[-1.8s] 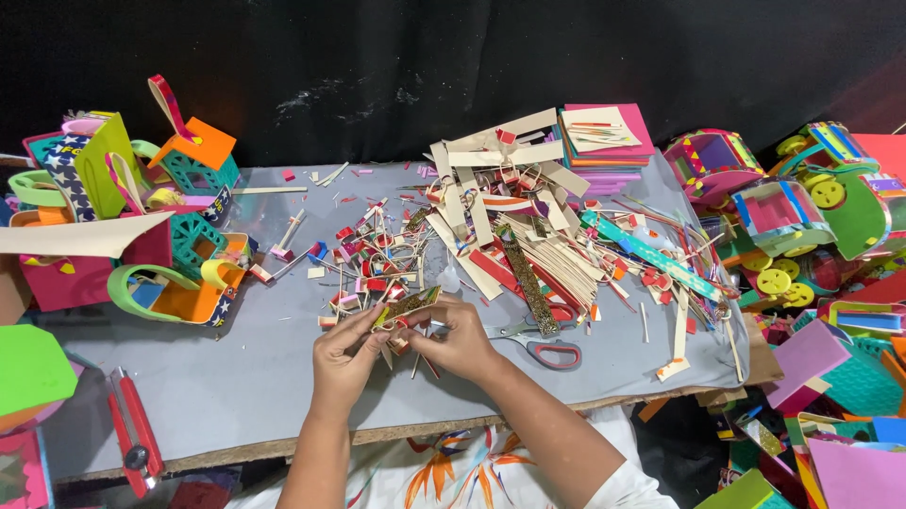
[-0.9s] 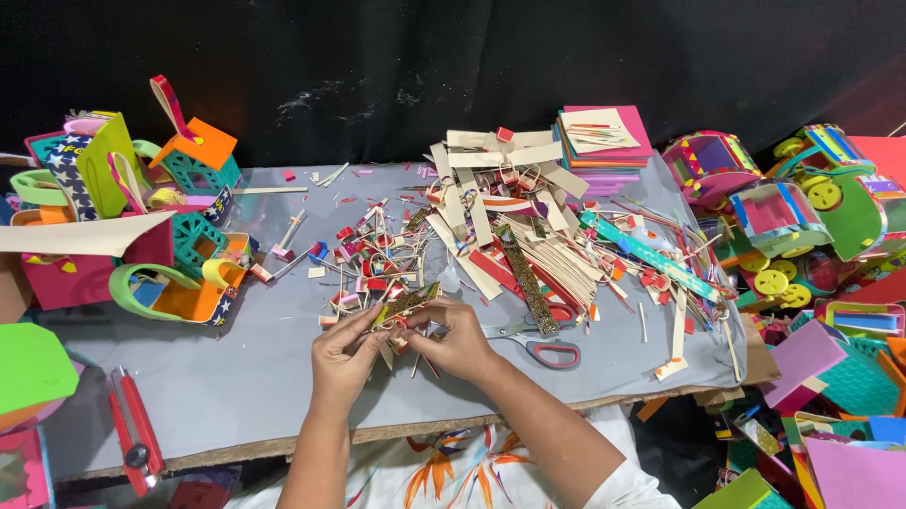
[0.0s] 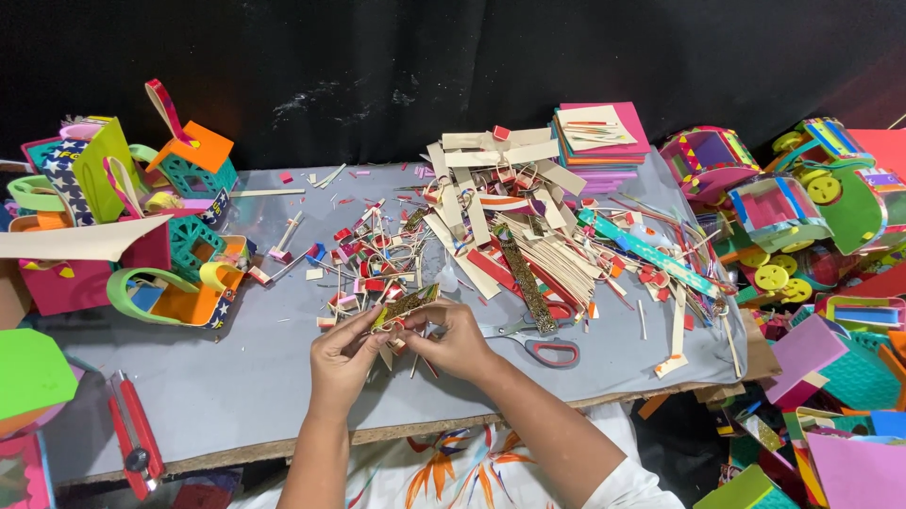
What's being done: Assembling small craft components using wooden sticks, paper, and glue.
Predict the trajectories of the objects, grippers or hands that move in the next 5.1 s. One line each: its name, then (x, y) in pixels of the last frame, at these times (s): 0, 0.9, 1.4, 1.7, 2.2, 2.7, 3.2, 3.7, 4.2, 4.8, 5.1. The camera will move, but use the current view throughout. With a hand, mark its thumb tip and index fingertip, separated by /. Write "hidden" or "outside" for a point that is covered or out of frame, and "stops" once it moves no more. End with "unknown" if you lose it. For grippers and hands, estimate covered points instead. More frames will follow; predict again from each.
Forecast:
gold glitter strip with stick assembly: (403, 307) (394, 302) (387, 296) (402, 303) (412, 306) (384, 291) (381, 309) (376, 309) (448, 240) (489, 128) (489, 128)
left hand: (384, 333)/(376, 307) (383, 332)/(375, 307) (385, 330)/(376, 304) (386, 331)/(381, 308) (390, 336)/(385, 311) (360, 322)/(357, 305) (351, 318)/(358, 304) (348, 320)/(354, 305) (297, 328)/(320, 296) (279, 325)/(307, 302) (273, 328)/(301, 304)
right hand: (400, 333)/(401, 325) (401, 333)/(401, 325) (401, 330)/(401, 323) (410, 322)/(409, 319) (402, 335)/(400, 335) (416, 319)/(424, 295) (405, 320)/(403, 305) (406, 318)/(400, 308) (470, 256)/(467, 241) (528, 201)/(543, 177) (502, 270)/(488, 266)

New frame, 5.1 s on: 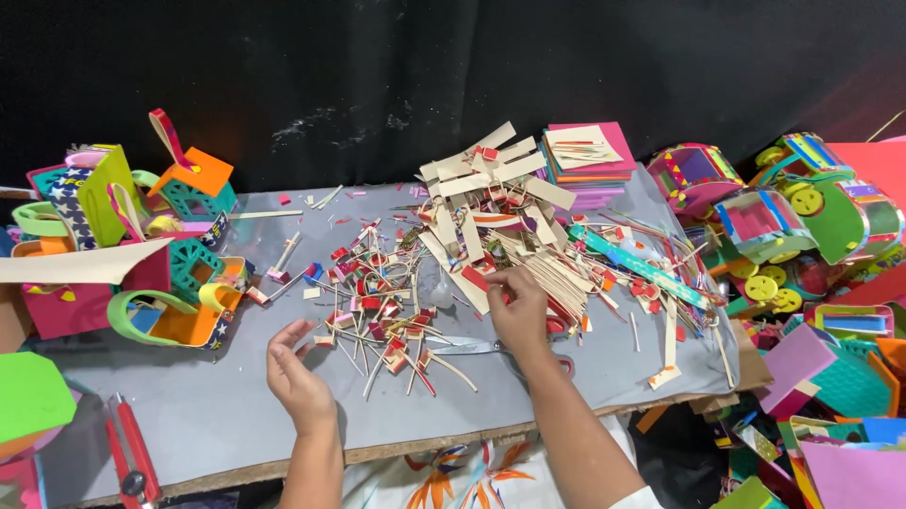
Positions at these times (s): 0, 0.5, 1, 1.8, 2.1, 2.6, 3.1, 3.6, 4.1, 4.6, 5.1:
gold glitter strip with beige back: (507, 271) (507, 271) (508, 266) (533, 312) (553, 299) (553, 299) (531, 307) (491, 296) (515, 296) stops
red strip with loop: (486, 286) (491, 287) (494, 289) (552, 223) (424, 311) (339, 335) (314, 331) (316, 330) (318, 331) (318, 333) (329, 328)
left hand: (272, 347)/(300, 323) (271, 345)/(297, 324) (268, 342)/(302, 322) (297, 334)/(309, 323) (336, 336)/(335, 324) (336, 332)/(330, 313) (305, 329)/(299, 312) (310, 329)/(303, 312) (305, 327)/(303, 311) (301, 327)/(307, 309) (320, 327)/(313, 305)
right hand: (497, 285)/(483, 282) (505, 288)/(504, 276) (508, 305)/(500, 291) (551, 243)/(548, 238) (444, 323)/(435, 322) (450, 312)/(439, 302) (544, 298)/(533, 301) (499, 314)/(493, 292) (474, 310)/(477, 302) (431, 339)/(427, 333) (399, 349)/(397, 342)

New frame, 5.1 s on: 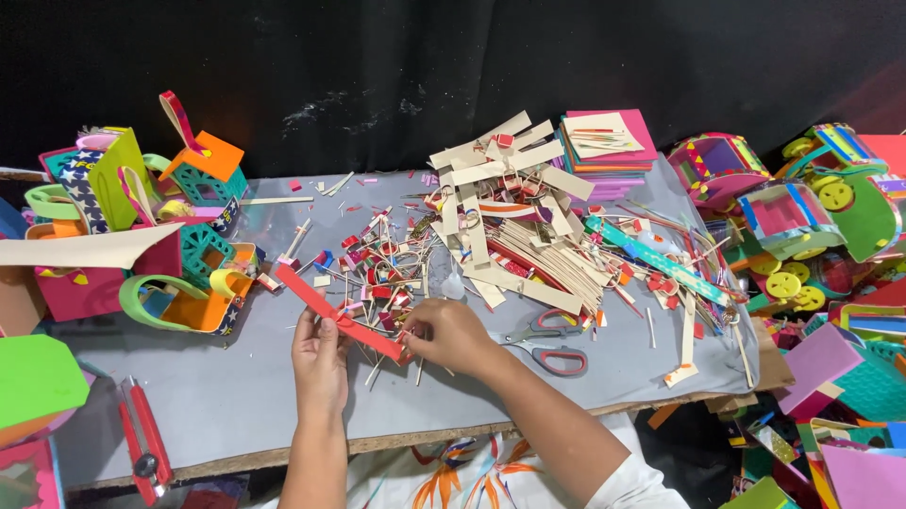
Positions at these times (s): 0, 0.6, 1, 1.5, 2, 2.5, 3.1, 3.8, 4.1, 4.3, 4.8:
red strip with loop: (337, 317) (329, 317) (338, 319) (329, 313) (336, 315) (374, 322) (373, 323) (361, 318) stops
small stick with red paper block: (405, 338) (423, 329) (412, 317) (394, 311) (379, 327) (393, 330) (388, 328) (378, 323) stops
small white glue bottle: (453, 283) (453, 283) (453, 283) (453, 283) (453, 283) (453, 283) (453, 283) (453, 283) (453, 287) (450, 285) (481, 272)
left hand: (328, 314)/(321, 293) (318, 317)/(320, 297) (328, 318)/(330, 297) (320, 315)/(318, 292) (331, 317)/(331, 295) (384, 332)/(379, 301) (386, 337)/(376, 315) (370, 330)/(354, 310) (362, 329)/(345, 310) stops
right hand: (407, 339)/(405, 332) (429, 321)/(425, 294) (428, 306)/(431, 295) (425, 320)/(414, 298) (411, 330)/(399, 309) (400, 336)/(396, 315) (394, 338)/(394, 320) (432, 312)/(436, 300) (443, 305)/(459, 271) (450, 298)/(453, 288) (481, 277)/(482, 263)

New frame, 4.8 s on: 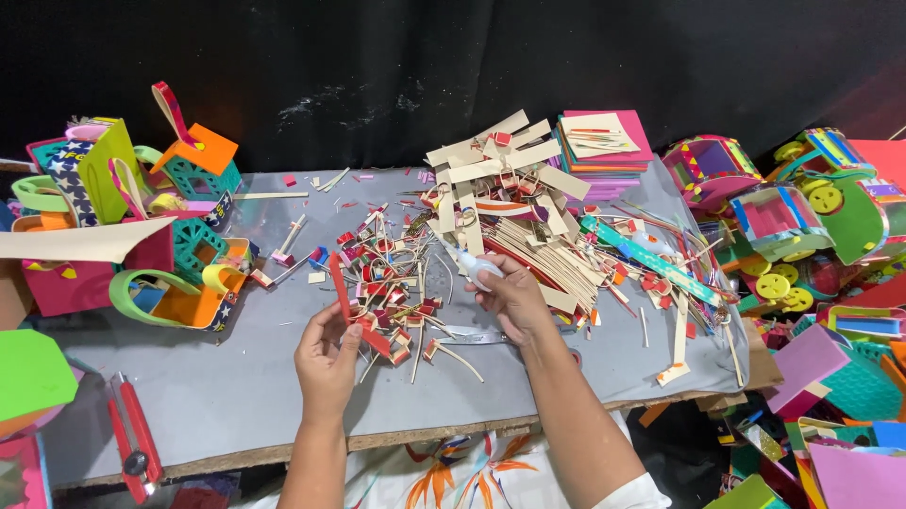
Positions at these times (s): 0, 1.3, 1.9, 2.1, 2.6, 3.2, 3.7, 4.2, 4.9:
red strip with loop: (351, 315) (383, 313) (386, 312) (387, 312) (391, 311) (393, 311) (400, 311) (402, 311) (382, 307)
small stick with red paper block: (367, 321) (399, 318) (401, 317) (402, 318) (405, 318) (406, 321) (411, 323) (413, 322) (398, 314)
small white glue bottle: (477, 269) (465, 283) (464, 284) (464, 284) (466, 285) (469, 283) (468, 284) (469, 285) (458, 273)
left hand: (358, 327)/(344, 304) (381, 334)/(375, 310) (382, 334)/(375, 311) (382, 335)/(375, 311) (382, 336)/(377, 312) (382, 335)/(377, 313) (386, 335)/(382, 313) (387, 337)/(381, 313) (369, 332)/(363, 312)
right hand: (477, 274)/(478, 260) (464, 283)/(458, 282) (463, 286)/(458, 284) (462, 286)/(459, 285) (463, 287)/(458, 285) (465, 285)/(462, 285) (463, 286)/(461, 286) (463, 287)/(462, 286) (458, 283)/(474, 272)

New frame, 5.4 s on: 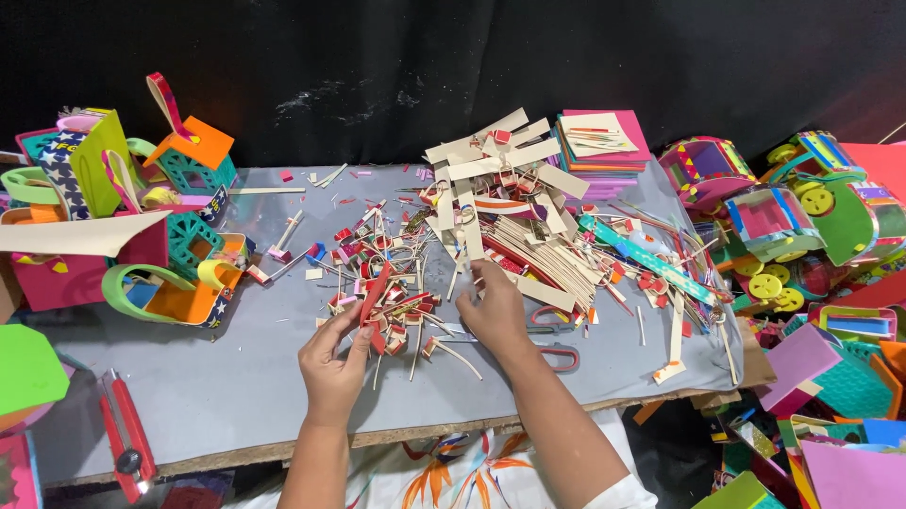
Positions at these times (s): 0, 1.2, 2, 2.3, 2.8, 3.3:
red strip with loop: (372, 301) (387, 298) (401, 303) stops
small stick with red paper block: (394, 310) (407, 308) (418, 316) stops
small white glue bottle: (464, 293) (452, 272) stops
left hand: (369, 329)/(357, 305) (380, 328)/(373, 305) (390, 331)/(384, 309) stops
right hand: (465, 295)/(471, 267) (439, 316)/(436, 300) (421, 318)/(418, 307) (418, 321)/(420, 313) (411, 332)/(413, 321) (406, 337)/(410, 323)

